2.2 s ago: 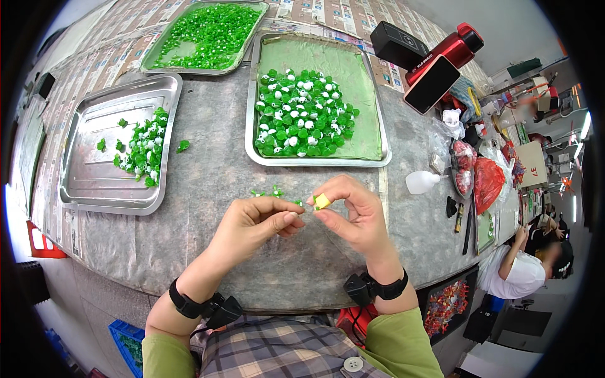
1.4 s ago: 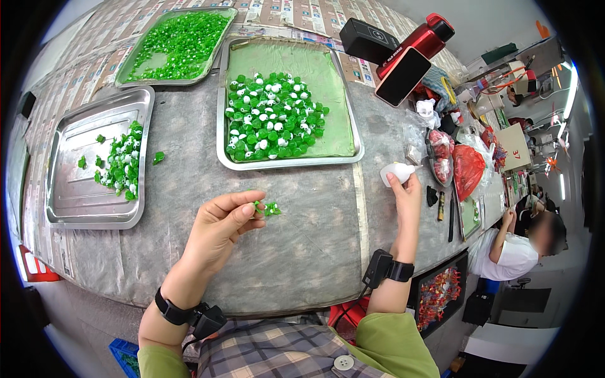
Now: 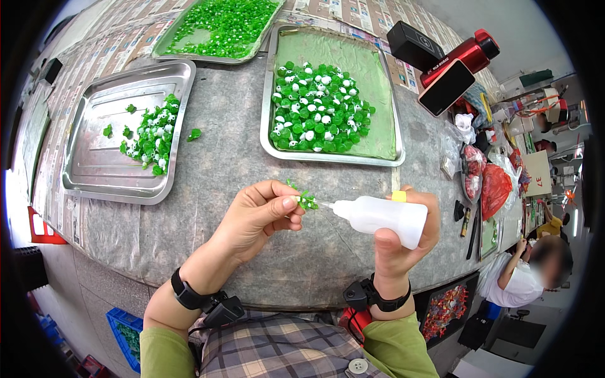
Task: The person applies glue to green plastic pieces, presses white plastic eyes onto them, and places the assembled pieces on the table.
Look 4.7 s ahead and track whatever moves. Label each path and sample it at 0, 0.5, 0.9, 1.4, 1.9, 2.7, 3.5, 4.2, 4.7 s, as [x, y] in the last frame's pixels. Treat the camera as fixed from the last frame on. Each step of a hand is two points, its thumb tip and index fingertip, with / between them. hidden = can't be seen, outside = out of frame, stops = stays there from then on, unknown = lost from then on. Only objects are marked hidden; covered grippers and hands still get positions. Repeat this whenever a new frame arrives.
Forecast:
white plastic glue bottle: [381, 218] [397, 216] [382, 217] [445, 162] [429, 183] stops
small green plastic sprig: [301, 200] [301, 199] [298, 198] [290, 194] [289, 192] [297, 197] [299, 198] [300, 199] [302, 207]
white eye piece with green base: hidden hidden hidden hidden hidden [314, 195] [309, 198] [310, 201] [311, 208]
left hand: [289, 197]/[294, 198] [290, 198]/[294, 198] [289, 197]/[292, 188] [282, 195]/[284, 188] [281, 194]/[283, 187] [288, 196]/[294, 189] [289, 197]/[292, 191] [291, 202]/[294, 196] [299, 215]/[294, 206]
right hand: [354, 240]/[399, 200] [402, 239]/[410, 196] [388, 237]/[399, 195] [437, 168]/[447, 155] [426, 160]/[437, 151] [322, 206]/[318, 187] [317, 208]/[316, 188] [319, 211]/[316, 191] [318, 213]/[309, 192]

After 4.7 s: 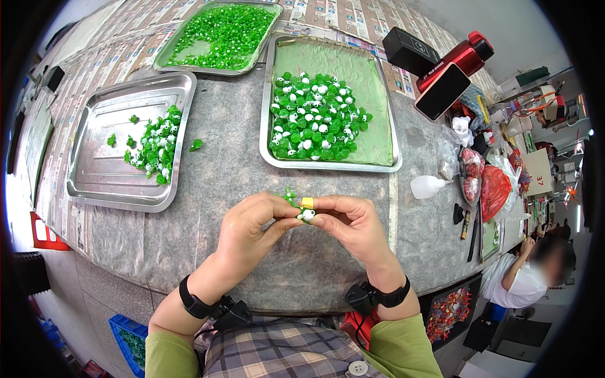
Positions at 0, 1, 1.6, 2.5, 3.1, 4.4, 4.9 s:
handful of green plastic sprigs: hidden hidden hidden hidden hidden [220, 13] [254, 105]
left hand: [297, 221]/[292, 213] [196, 156]/[200, 139] [194, 168]/[195, 156] [247, 33]/[232, 17] [251, 29]/[242, 18] [232, 15]/[218, 13] [269, 116]/[258, 104]
right hand: [315, 219]/[306, 199] [328, 206]/[322, 182] [378, 178]/[376, 164] [386, 180]/[384, 177] [384, 181]/[382, 178] [380, 182]/[375, 178] [379, 170]/[375, 166]

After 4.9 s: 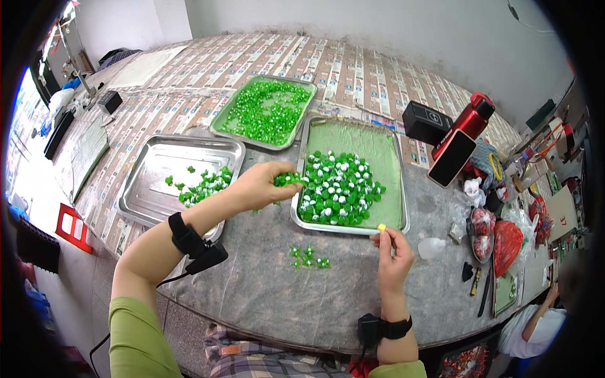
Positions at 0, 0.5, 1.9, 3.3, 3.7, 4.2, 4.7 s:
handful of green plastic sprigs: [288, 180] [310, 260] [313, 266] [304, 257] stops
small green plastic sprig: hidden hidden hidden [343, 256] [326, 265] [322, 263] [309, 254]
left hand: [299, 188]/[292, 178] [307, 270]/[309, 252] [310, 289]/[322, 246] [304, 249]/[308, 238] [322, 275]/[326, 258] [318, 272]/[318, 261] [306, 255]/[310, 250]
right hand: [384, 234]/[382, 231] [377, 232]/[375, 229] [346, 251]/[347, 247] [347, 259]/[350, 254] [329, 262]/[331, 260] [326, 268]/[328, 265] [454, 248]/[468, 243]

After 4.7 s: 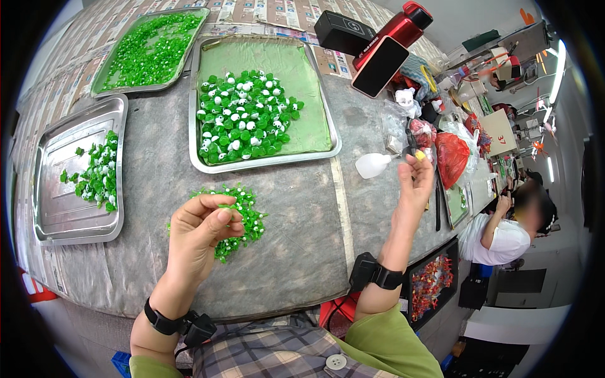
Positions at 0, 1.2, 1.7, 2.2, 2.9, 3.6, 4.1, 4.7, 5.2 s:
white plastic glue bottle: [372, 164] [294, 217] [287, 216] [293, 210] [292, 211] [378, 164] [362, 166] stops
small green plastic sprig: [227, 207] [239, 206] [239, 207] [238, 205] [234, 204] [233, 204] [230, 197] hidden hidden
right hand: [402, 163]/[416, 155] [297, 251]/[344, 178] [281, 244]/[325, 178] [295, 236]/[336, 174] [295, 233]/[328, 179] [374, 165]/[386, 150] outside outside [308, 318]/[326, 302]

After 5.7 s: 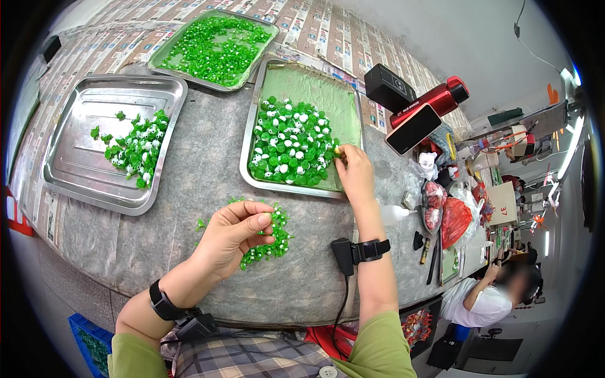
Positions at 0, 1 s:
white eye piece with green base: [337, 154] [288, 227]
right hand: [338, 160]/[342, 152] [293, 235]/[293, 219]

